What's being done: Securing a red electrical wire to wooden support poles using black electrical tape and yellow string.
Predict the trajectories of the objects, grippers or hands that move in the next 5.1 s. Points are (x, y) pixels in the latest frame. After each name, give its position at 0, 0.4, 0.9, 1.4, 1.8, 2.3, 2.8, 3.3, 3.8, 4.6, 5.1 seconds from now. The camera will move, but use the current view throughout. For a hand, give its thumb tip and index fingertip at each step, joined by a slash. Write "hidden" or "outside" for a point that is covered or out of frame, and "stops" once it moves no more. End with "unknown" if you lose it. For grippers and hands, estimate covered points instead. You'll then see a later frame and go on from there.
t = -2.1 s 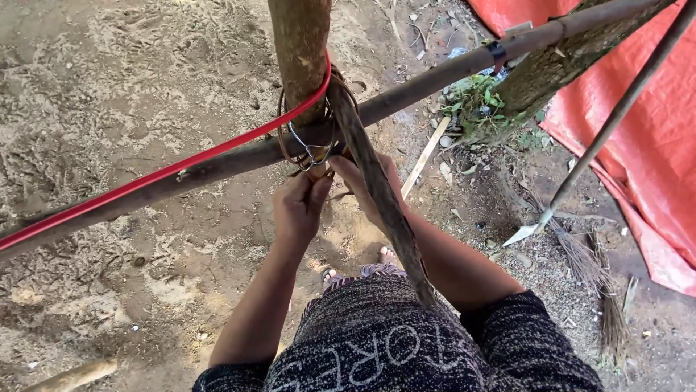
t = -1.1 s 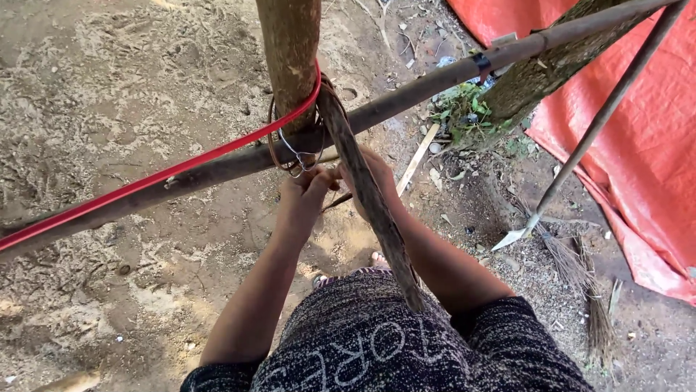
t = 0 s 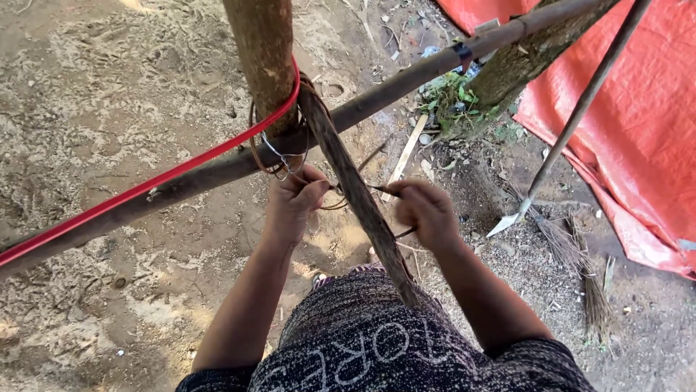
long black tape strip with yellow patch: (381, 189) (386, 176) (382, 166) (397, 181) (367, 183) (400, 174) (401, 215) (330, 232) (324, 215) (309, 220) (315, 214)
left hand: (328, 180)/(328, 184) (333, 179)/(332, 178) (331, 175)/(330, 170) (321, 185)/(322, 185) (327, 180)/(329, 177) (291, 177)/(286, 168) (264, 179)/(262, 179) (318, 189)/(309, 187) (314, 201)/(303, 198) (275, 184)/(275, 186) (291, 200)/(292, 204)
right hand: (404, 191)/(391, 181) (418, 168)/(408, 163) (421, 150)/(408, 147) (402, 135)/(403, 123) (377, 181)/(354, 149) (395, 107)/(383, 128) (396, 160)/(390, 173) (327, 205)/(321, 221) (309, 200)/(304, 179) (300, 201)/(291, 205) (299, 189)/(294, 189)

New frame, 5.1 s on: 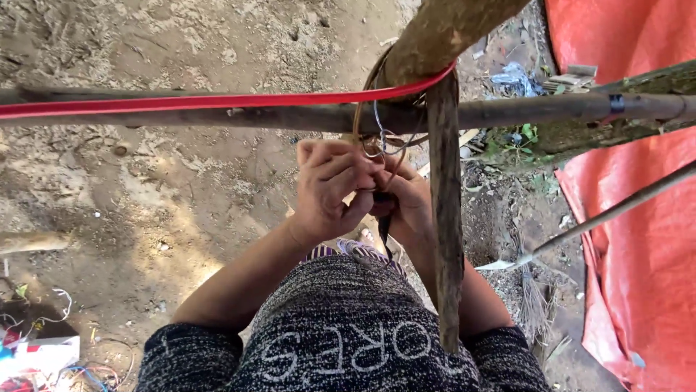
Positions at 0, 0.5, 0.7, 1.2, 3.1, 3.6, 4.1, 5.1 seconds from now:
long black tape strip with yellow patch: (383, 207) (397, 208) (416, 209) (464, 182) hidden hidden (508, 348) (489, 342)
short black tape piece: hidden (372, 186) (330, 162) (278, 141) hidden (695, 185) (559, 241) (455, 283)
yellow-brown string: (378, 158) (387, 155) (384, 143) (384, 143) hidden hidden hidden hidden
left hand: (369, 183)/(369, 188) (368, 179)/(362, 181) (355, 162)/(346, 165) (316, 138)/(299, 146) (605, 231)/(602, 227) outside unknown
right hand: (375, 172)/(369, 167) (407, 182)/(415, 184) (449, 158)/(440, 177) (497, 143)/(471, 155) (496, 351)/(496, 357) (503, 366)/(499, 364) (506, 359)/(502, 359) (490, 350)/(488, 348)

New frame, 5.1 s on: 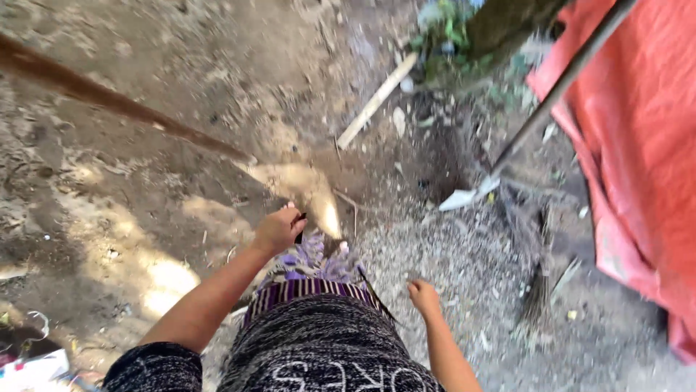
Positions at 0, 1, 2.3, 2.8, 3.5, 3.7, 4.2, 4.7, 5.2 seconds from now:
long black tape strip with yellow patch: (411, 280) hidden hidden hidden outside outside outside outside outside
short black tape piece: (300, 219) (308, 183) (293, 50) outside outside outside outside outside hidden
red electrical wire: (152, 74) (152, 74) (152, 74) (152, 74) (152, 74) (152, 74) outside outside outside
left hand: (305, 222)/(296, 224) (311, 182)/(305, 185) (297, 48)/(298, 57) outside outside outside outside outside unknown
right hand: (410, 288)/(412, 286) (337, 223)/(334, 227) unknown

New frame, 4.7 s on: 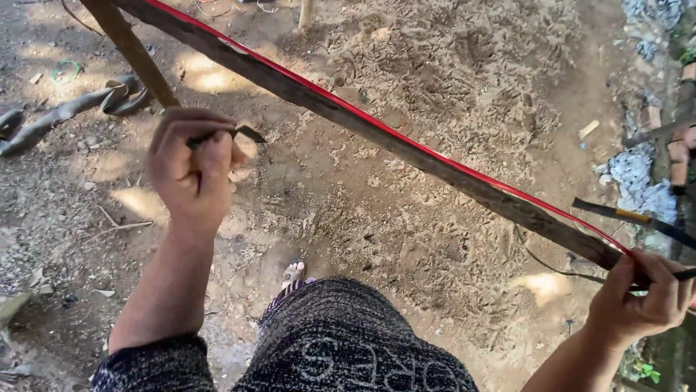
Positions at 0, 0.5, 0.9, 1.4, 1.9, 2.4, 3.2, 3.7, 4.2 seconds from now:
long black tape strip with yellow patch: (672, 233) (678, 254) (678, 253) (677, 252) (678, 249) (668, 248) (667, 244) outside (558, 339)
short black tape piece: (237, 133) (423, 108) (435, 131) (420, 151) (421, 148) (411, 157) (420, 155) (418, 156) (416, 151)
red electrical wire: (386, 131) (401, 150) (412, 163) (412, 166) (412, 163) (409, 168) (451, 184) (428, 169) (477, 191)
left hand: (226, 133)/(231, 130) (419, 112)/(417, 110) (435, 163)/(428, 150) (417, 182)/(421, 141) (417, 180)/(431, 129) (406, 165)/(389, 146) (431, 143)/(423, 135) (410, 167)/(426, 121) (418, 150)/(407, 136)
right hand: (636, 253)/(635, 252) (641, 258)/(627, 251) (644, 258)/(630, 249) (644, 261)/(630, 249) (643, 258)/(628, 247) (638, 259)/(623, 248) (653, 259)/(637, 247) (680, 306)/(684, 293) (551, 338)/(550, 328)

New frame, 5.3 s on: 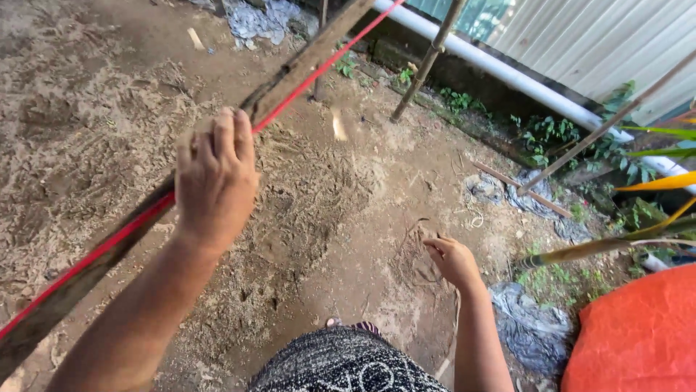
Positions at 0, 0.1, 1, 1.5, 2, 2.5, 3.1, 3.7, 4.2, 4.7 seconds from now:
long black tape strip with yellow patch: (426, 237) (443, 246) (461, 249) (465, 233) (451, 210) (458, 153) (416, 19) outside outside outside
red electrical wire: (256, 131) (261, 127) (231, 104) (326, 18) outside outside outside outside outside outside
left hand: (252, 165)/(241, 121) (251, 138)/(246, 110) (235, 108)/(233, 104) (332, 28)/(306, 16) outside outside outside outside outside outside
right hand: (427, 247)/(423, 242) (442, 253)/(438, 248) (460, 259)/(458, 255) (466, 237)/(466, 237) (460, 201)/(459, 202) (467, 150)/(455, 138) outside outside outside outside

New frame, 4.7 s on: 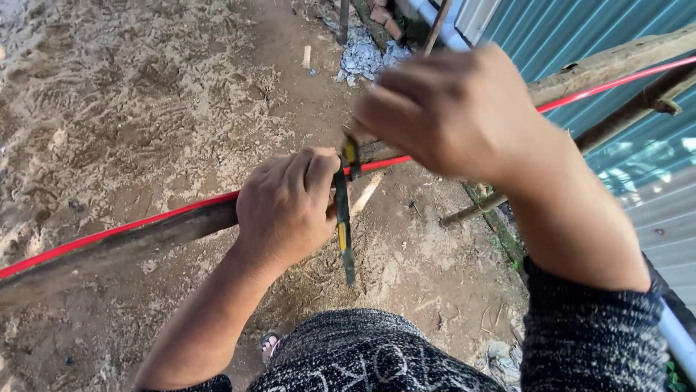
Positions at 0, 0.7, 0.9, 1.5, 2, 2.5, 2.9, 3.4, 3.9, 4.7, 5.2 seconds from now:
long black tape strip with yellow patch: (346, 180) (342, 165) (345, 172) (351, 173) (382, 203) (319, 135) (338, 158) (334, 168) (341, 171) (329, 168) (345, 164)
red electrical wire: (368, 167) (360, 164) (359, 165) (362, 161) (380, 162) (374, 168) (307, 178) stops
left hand: (353, 172)/(332, 169) (342, 163)/(331, 171) (332, 161)/(332, 162) (330, 168)/(332, 166) (373, 158)/(369, 165) (363, 178)/(350, 177) (351, 167)/(349, 178) (348, 176)/(338, 169) (338, 180)/(338, 168) (320, 167)/(329, 152) (297, 154)/(299, 148)
right hand: (350, 119)/(385, 118) (353, 181)/(374, 150) (371, 266)/(354, 212) (379, 225)/(366, 221) (455, 286)/(455, 272) (327, 142)/(323, 136) (362, 166)/(364, 155) (372, 189)/(350, 167) (360, 185)/(341, 130) (343, 188)/(328, 152) (393, 170)/(394, 158)

